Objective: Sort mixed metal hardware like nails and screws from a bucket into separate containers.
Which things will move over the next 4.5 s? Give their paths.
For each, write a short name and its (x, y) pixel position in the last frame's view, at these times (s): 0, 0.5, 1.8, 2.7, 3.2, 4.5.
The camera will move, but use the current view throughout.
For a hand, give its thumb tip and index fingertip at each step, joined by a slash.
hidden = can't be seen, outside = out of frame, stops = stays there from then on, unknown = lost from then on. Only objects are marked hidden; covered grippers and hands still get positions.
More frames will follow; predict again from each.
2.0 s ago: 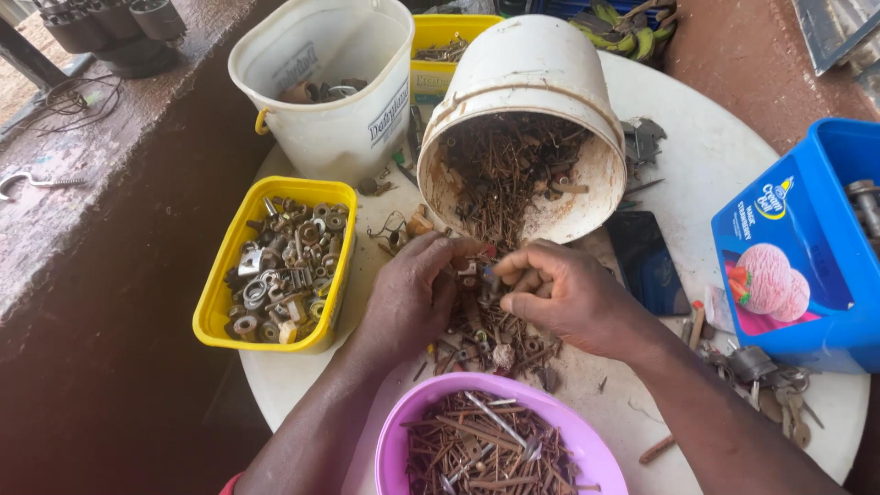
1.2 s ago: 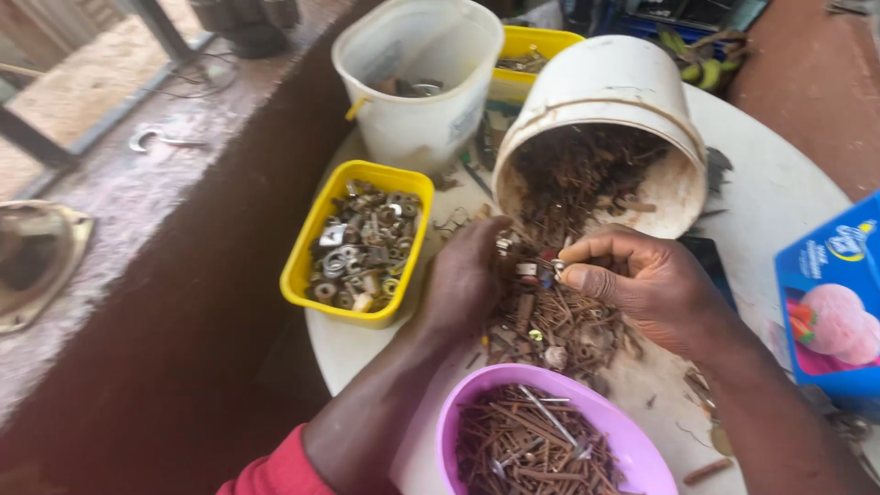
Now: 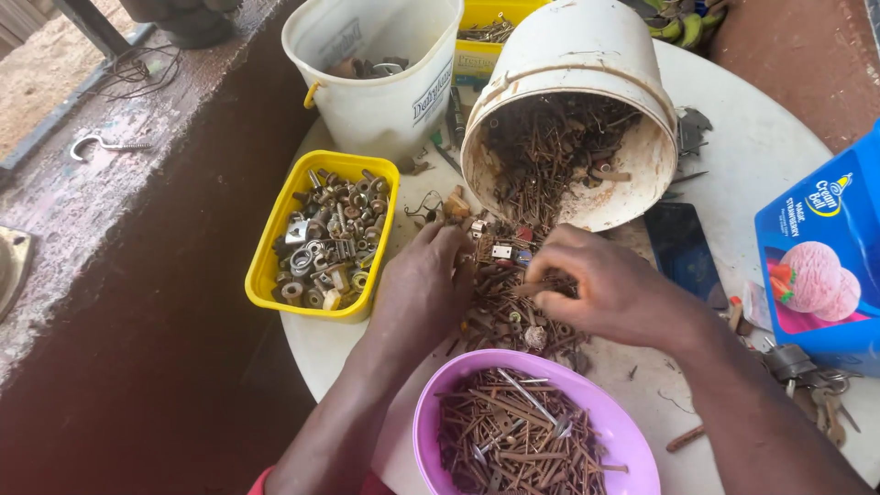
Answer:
left hand: (472, 262)/(468, 258) (493, 292)/(482, 271) (491, 293)/(481, 279) (497, 262)/(501, 253) (411, 226)/(417, 209) (519, 256)/(516, 259)
right hand: (543, 300)/(534, 296) (547, 256)/(542, 253) (568, 262)/(557, 248) (563, 243)/(559, 237) (551, 249)/(553, 253) (560, 249)/(549, 251)

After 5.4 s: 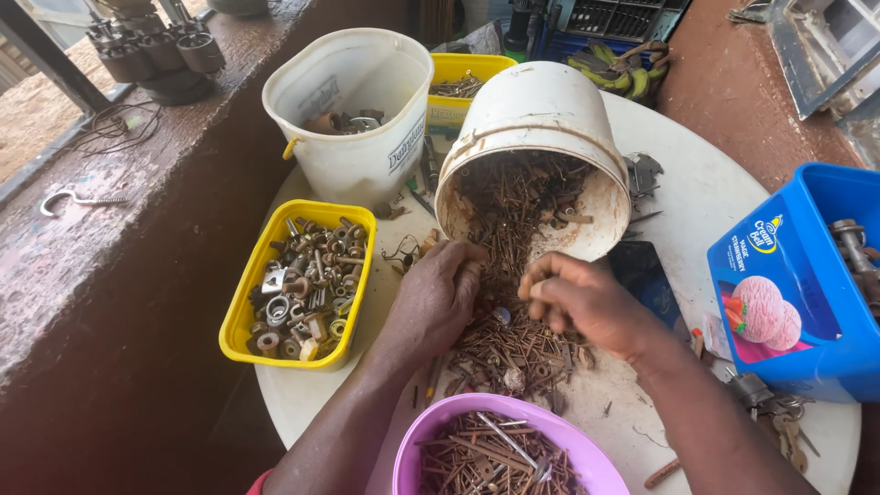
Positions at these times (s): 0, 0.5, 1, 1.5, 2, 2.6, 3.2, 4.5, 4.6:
left hand: (472, 259)/(484, 249) (493, 272)/(493, 265) (490, 288)/(495, 270) (475, 292)/(471, 278) (481, 290)/(475, 288) (465, 279)/(464, 264) (474, 262)/(474, 256) (553, 300)/(539, 284) (554, 301)/(544, 278)
right hand: (535, 294)/(523, 293) (544, 289)/(514, 272) (515, 30)/(492, 34) outside (538, 306)/(526, 294) (517, 261)/(504, 240) (546, 304)/(530, 306) (561, 299)/(550, 277) (562, 295)/(550, 276)

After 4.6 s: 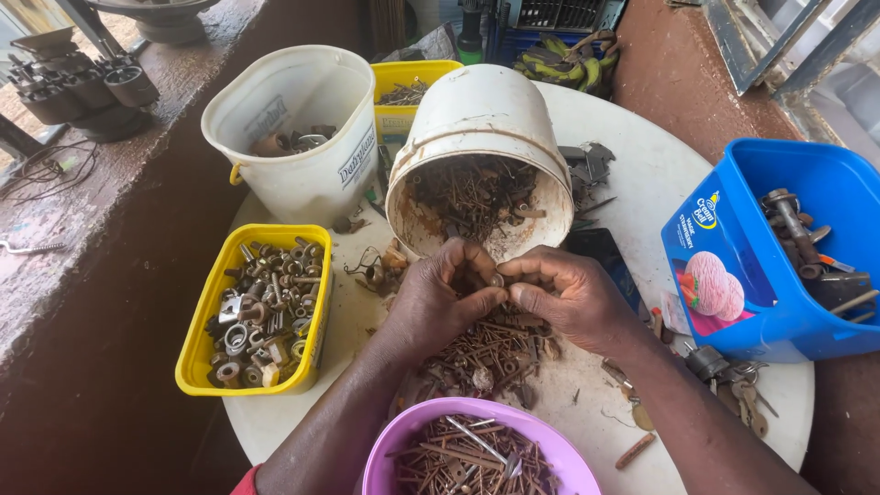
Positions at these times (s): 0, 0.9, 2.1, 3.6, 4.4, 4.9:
small rusty bolt: (498, 281) (293, 291) hidden hidden hidden hidden
left hand: (505, 295)/(493, 274) (462, 273)/(465, 258) (451, 259)/(466, 252) (464, 241)/(467, 281) (438, 244)/(455, 262) (424, 231)/(448, 247)
right hand: (514, 288)/(501, 271) (303, 286)/(297, 274) (500, 314)/(490, 309) (519, 251)/(496, 257) (493, 341)/(480, 334) (465, 331)/(460, 315)

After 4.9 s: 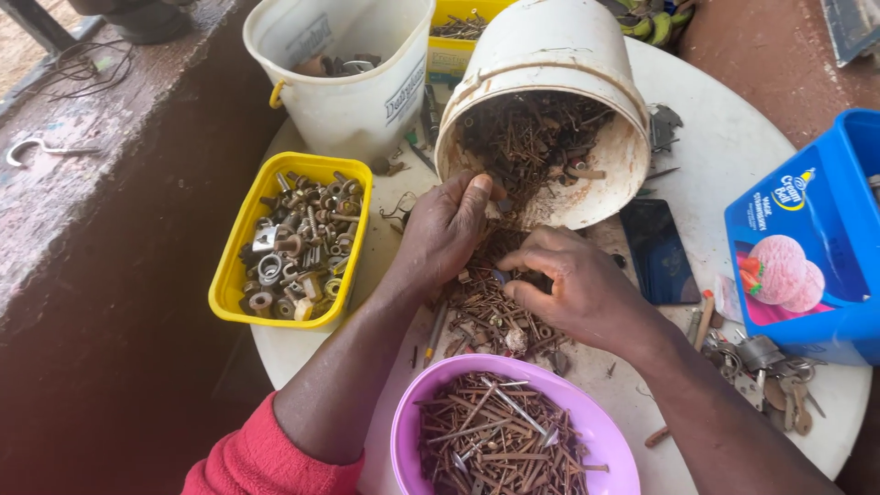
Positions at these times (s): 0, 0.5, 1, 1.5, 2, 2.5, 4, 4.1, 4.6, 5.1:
shiny bluish metal disc: (500, 276) (521, 277) (550, 253) (662, 270) (684, 382) stops
small silver fastener: hidden hidden hidden hidden hidden hidden hidden hidden (584, 247) (597, 259)
left hand: (477, 173)/(498, 195) (479, 171)/(500, 194) (484, 177)/(501, 197) (497, 196)/(501, 213) (494, 195)/(477, 217) (488, 195)/(493, 198) (493, 201)/(500, 201) stops
right hand: (507, 285)/(503, 269) (518, 282)/(515, 263) (546, 268)/(543, 242) (658, 292)/(636, 256) (658, 329)/(644, 306) (585, 290)/(582, 280) (586, 242)/(590, 244) (568, 235)/(578, 249) (604, 255)/(595, 246) (609, 268)/(598, 249)

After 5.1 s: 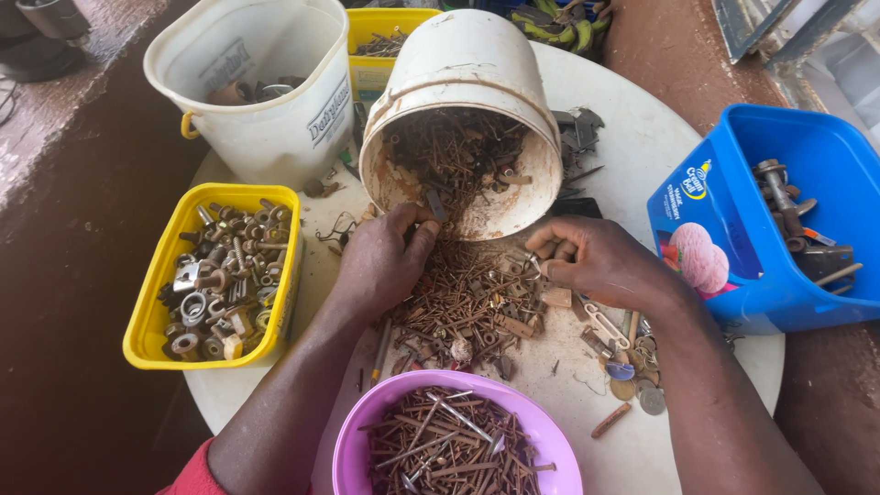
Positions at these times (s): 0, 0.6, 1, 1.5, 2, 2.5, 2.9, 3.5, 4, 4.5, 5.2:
small silver fastener: (533, 261) (527, 263) (462, 266) hidden hidden hidden hidden hidden hidden hidden hidden
left hand: (425, 217)/(433, 217) (435, 225)/(437, 223) (435, 233)/(432, 224) (412, 200)/(406, 206) (410, 234)/(418, 226) (404, 287)/(416, 275) (396, 281)/(404, 262) (414, 283)/(421, 268) (440, 313)/(435, 291) (414, 284)/(429, 276) (428, 307)/(418, 303)
right hand: (545, 270)/(533, 252) (530, 277)/(518, 259) (463, 280)/(458, 272) (281, 195)/(260, 170) (498, 252)/(482, 241) (477, 293)/(457, 278) (473, 267)/(464, 269) (458, 292)/(454, 286) (489, 300)/(482, 302) (487, 280)/(483, 281) (475, 276)/(473, 273)

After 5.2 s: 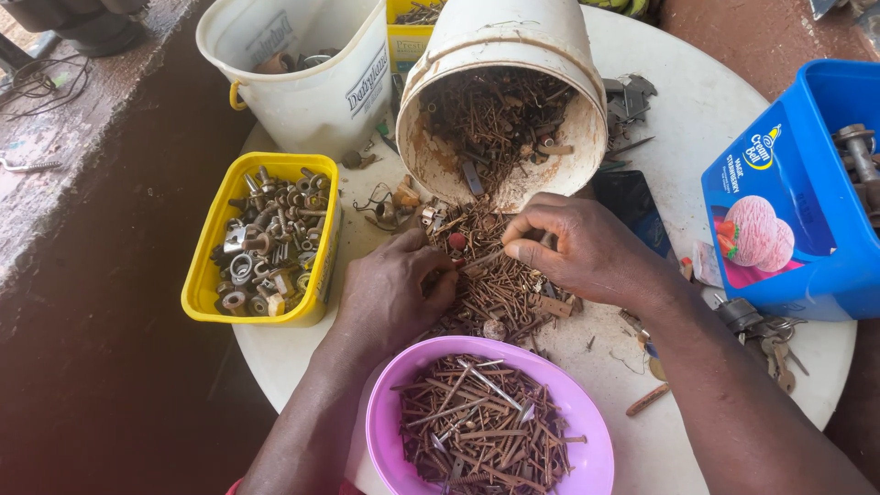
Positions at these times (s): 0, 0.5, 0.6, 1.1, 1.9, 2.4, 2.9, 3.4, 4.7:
bunch of rusty nails: (488, 257) (486, 265) (490, 278) hidden hidden hidden hidden hidden hidden
left hand: (458, 276)/(448, 272) (460, 249)/(466, 253) (449, 243)/(457, 242) (422, 242)/(437, 221) (428, 237)/(440, 225) (430, 239)/(442, 226) (429, 240)/(439, 227) (421, 247)/(435, 223) (423, 233)/(440, 220)
right hand: (506, 245)/(504, 243) (511, 262)/(501, 260) (520, 274)/(513, 270) (502, 296)/(501, 264) (514, 262)/(495, 256) (506, 281)/(493, 262) (531, 263)/(519, 245) (514, 364)/(480, 348) (488, 292)/(485, 263)

